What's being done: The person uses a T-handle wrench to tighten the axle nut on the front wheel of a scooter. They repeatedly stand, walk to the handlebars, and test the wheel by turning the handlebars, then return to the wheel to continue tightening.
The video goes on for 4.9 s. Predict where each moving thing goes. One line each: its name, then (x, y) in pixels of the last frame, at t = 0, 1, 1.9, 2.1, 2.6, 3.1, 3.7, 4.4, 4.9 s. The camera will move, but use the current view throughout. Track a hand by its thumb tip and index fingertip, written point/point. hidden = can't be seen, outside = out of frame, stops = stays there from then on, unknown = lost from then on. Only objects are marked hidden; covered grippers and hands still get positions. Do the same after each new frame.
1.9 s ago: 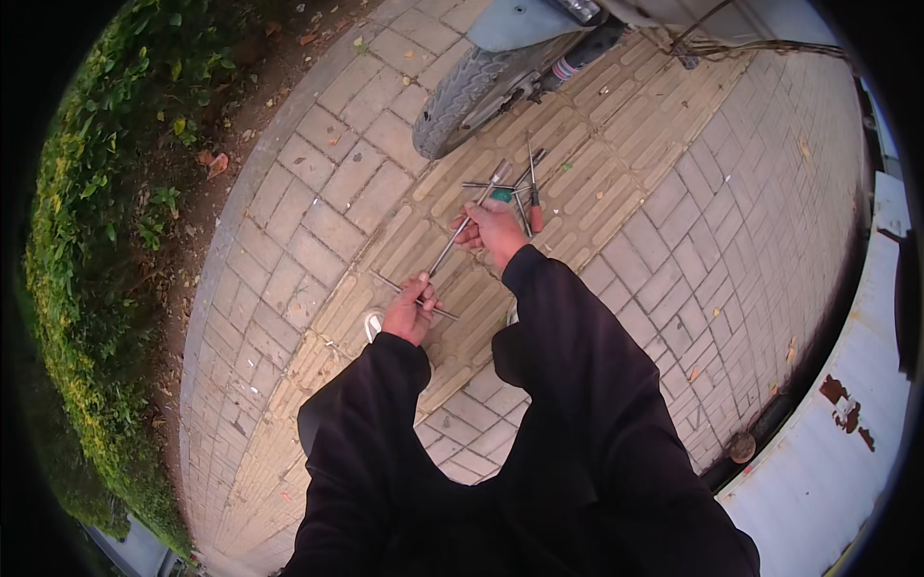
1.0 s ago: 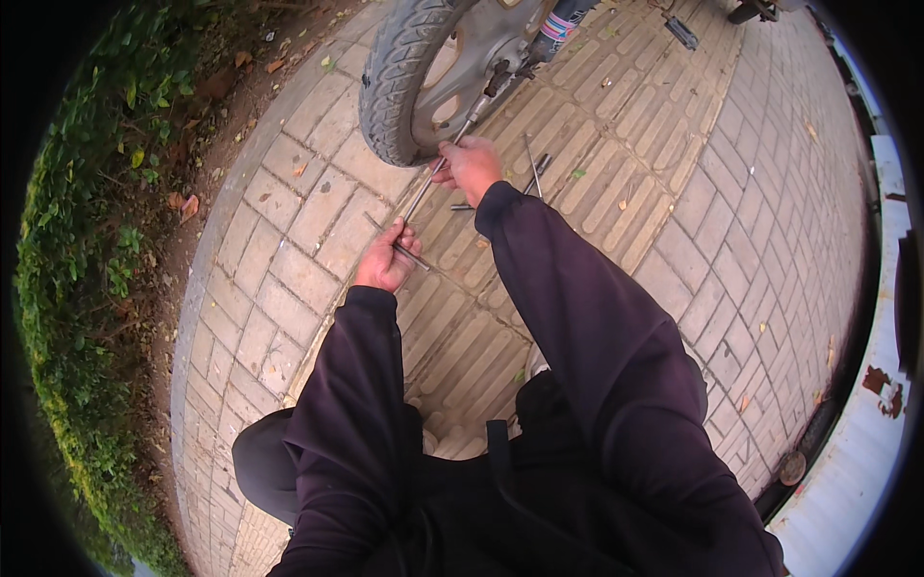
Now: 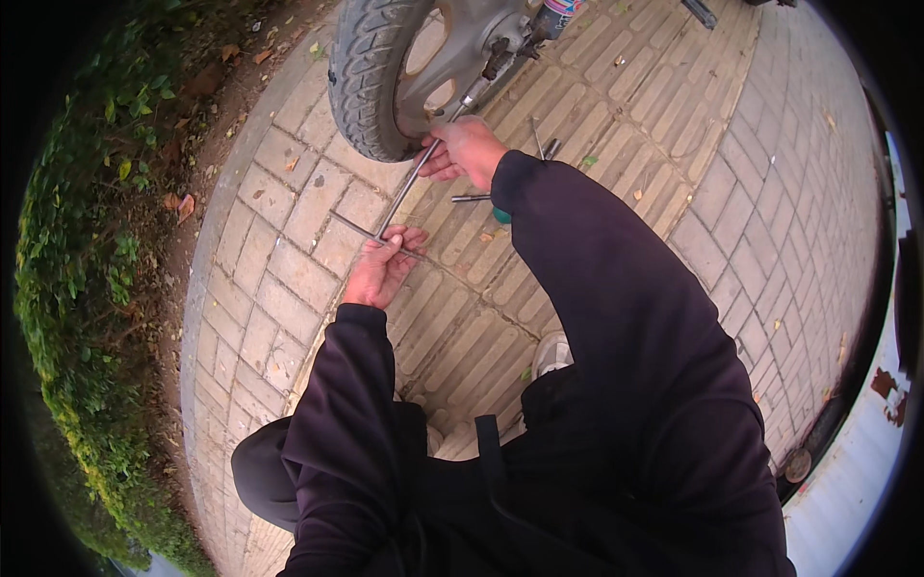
left hand: (394, 233)/(405, 225) (387, 244)/(386, 225) (372, 234)/(402, 241) (395, 243)/(394, 232) (370, 233)/(388, 230) (374, 238)/(405, 244) (383, 233)/(418, 243) (372, 233)/(377, 223) (373, 227)/(382, 223)
right hand: (433, 131)/(425, 145) (439, 128)/(430, 143) (439, 121)/(428, 141) (438, 123)/(430, 143) (438, 119)/(430, 141) (439, 117)/(430, 138) (440, 114)/(433, 137) (445, 110)/(436, 130) (443, 106)/(433, 126)

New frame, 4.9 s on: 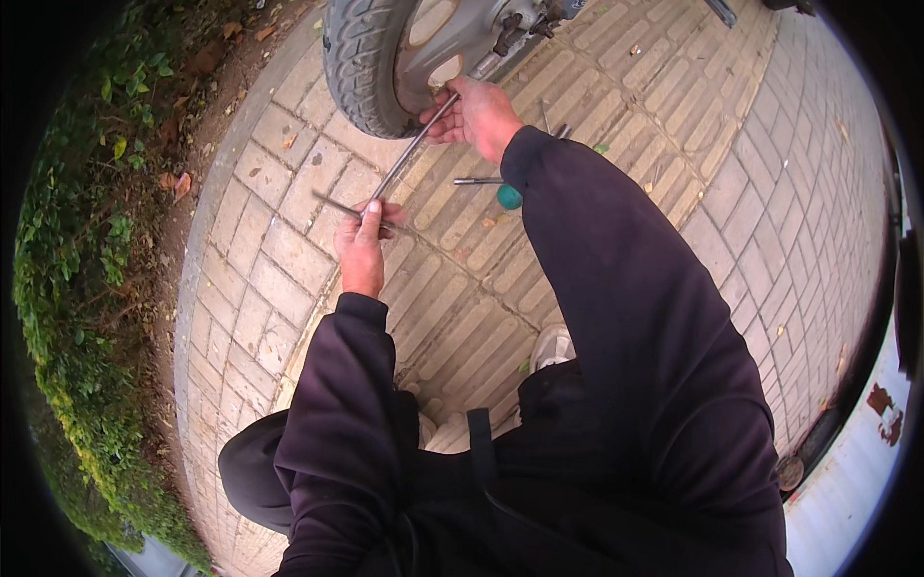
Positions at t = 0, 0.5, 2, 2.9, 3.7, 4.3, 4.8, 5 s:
T-handle socket wrench: (413, 144) (413, 174) (413, 156) (412, 147) (421, 155) (415, 156) (417, 150) (410, 162)
left hand: (374, 203)/(383, 200) (371, 224)/(387, 228) (385, 214)/(369, 192) (378, 207)/(389, 202) (378, 219)/(370, 202) (375, 216)/(386, 207) (372, 215)/(372, 204) (366, 223)/(372, 215)
right hand: (452, 80)/(440, 101) (428, 118)/(421, 141) (451, 84)/(441, 103) (454, 82)/(445, 99) (454, 82)/(448, 99) (454, 80)/(447, 97) (451, 81)/(444, 100) (439, 101)/(433, 119)

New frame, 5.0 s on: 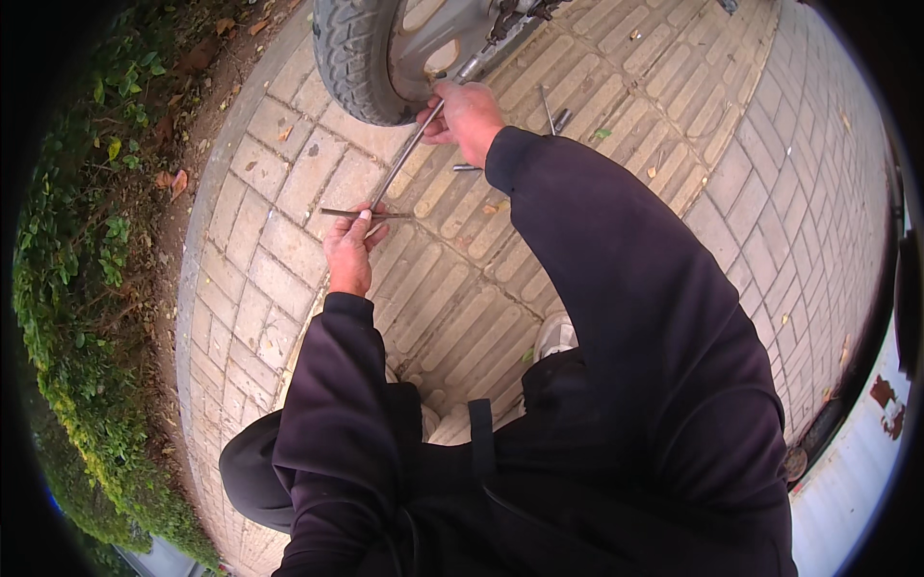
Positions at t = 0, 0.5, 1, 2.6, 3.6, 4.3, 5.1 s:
T-handle socket wrench: (409, 147) (411, 151) (416, 136) (410, 133) (402, 232) stops
left hand: (365, 210)/(371, 202) (368, 206)/(383, 205) (380, 204)/(377, 189) (378, 204)/(390, 193) (327, 229)/(330, 241) (183, 495)/(218, 510) unknown
right hand: (437, 85)/(431, 103) (442, 78)/(437, 97) (450, 65)/(445, 83) (453, 63)/(445, 80) (452, 211)/(458, 235) (848, 393)/(841, 393) unknown

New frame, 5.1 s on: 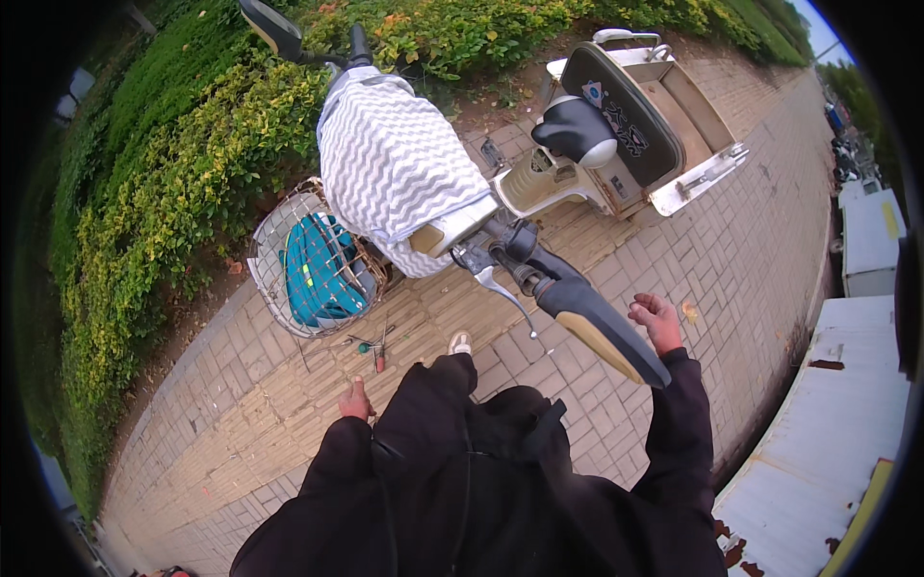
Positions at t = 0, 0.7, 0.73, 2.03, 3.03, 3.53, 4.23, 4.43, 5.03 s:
three-wheeled scooter with basket: (462, 195) (462, 195) (462, 195) (430, 203) (400, 183) stops
left hand: (359, 377)/(366, 398) (454, 391)/(474, 403) (461, 386)/(483, 398) (545, 253)/(506, 277) (530, 257)/(503, 276) stops
right hand: (636, 308)/(636, 299) (549, 127)/(537, 107) (538, 115)/(525, 94) (360, 61)/(316, 71) (350, 37)/(322, 41) (350, 36)/(328, 42) (355, 39)/(340, 37) (356, 36)/(342, 33) (359, 37)/(332, 44)

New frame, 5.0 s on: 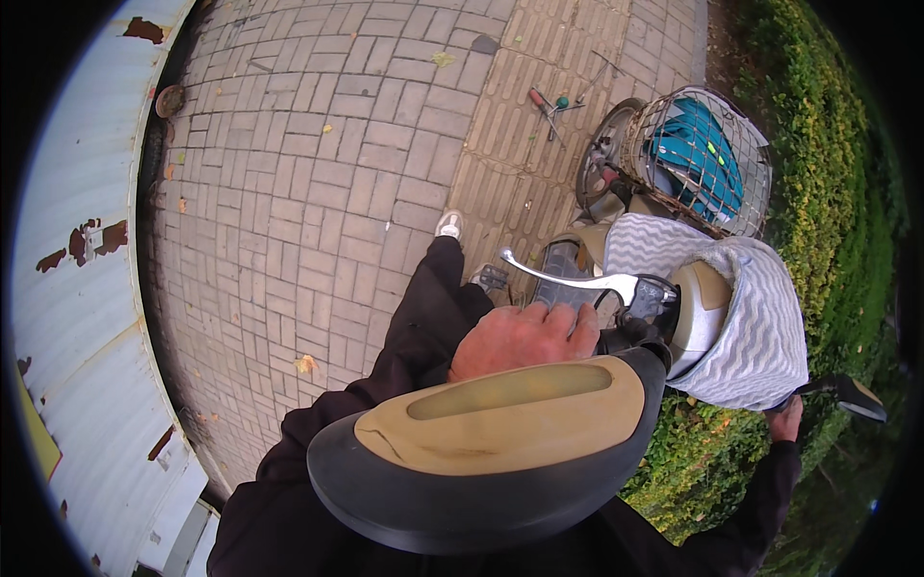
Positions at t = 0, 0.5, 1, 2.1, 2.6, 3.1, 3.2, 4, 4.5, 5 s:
left hand: (564, 349)/(582, 307) (563, 348)/(583, 306) (563, 364)/(574, 317) (552, 322)/(553, 297) (548, 356)/(553, 338) (547, 371)/(563, 327) (551, 369)/(560, 319) (541, 352)/(546, 312) (542, 360)/(549, 325) (555, 357)/(559, 337)
right hand: (765, 405)/(782, 386) (767, 403)/(783, 393) (763, 397)/(781, 379) (770, 398)/(776, 400) (778, 404)/(778, 405) (772, 402)/(779, 406) (770, 400)/(778, 404) (769, 386)/(778, 384) (773, 388)/(781, 389) (777, 401)/(781, 398)

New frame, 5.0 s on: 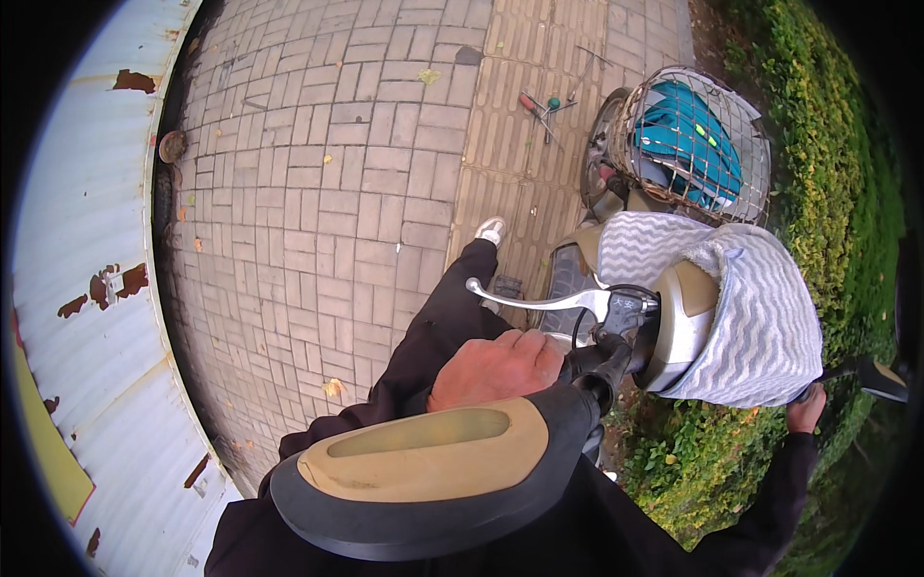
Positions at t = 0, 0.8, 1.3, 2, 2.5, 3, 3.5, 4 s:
three-wheeled scooter with basket: (664, 296) (661, 315) (667, 296) (631, 284) (619, 277) (621, 276) (619, 278) (622, 284)
left hand: (542, 372)/(543, 353) (541, 361)/(542, 348) (539, 364)/(552, 330) (525, 368)/(531, 324) (510, 344)/(510, 317) (504, 357)/(513, 310) stops
right hand: (800, 388)/(804, 384) (794, 398)/(796, 391) (793, 393)/(799, 390) (777, 388)/(791, 381) stops

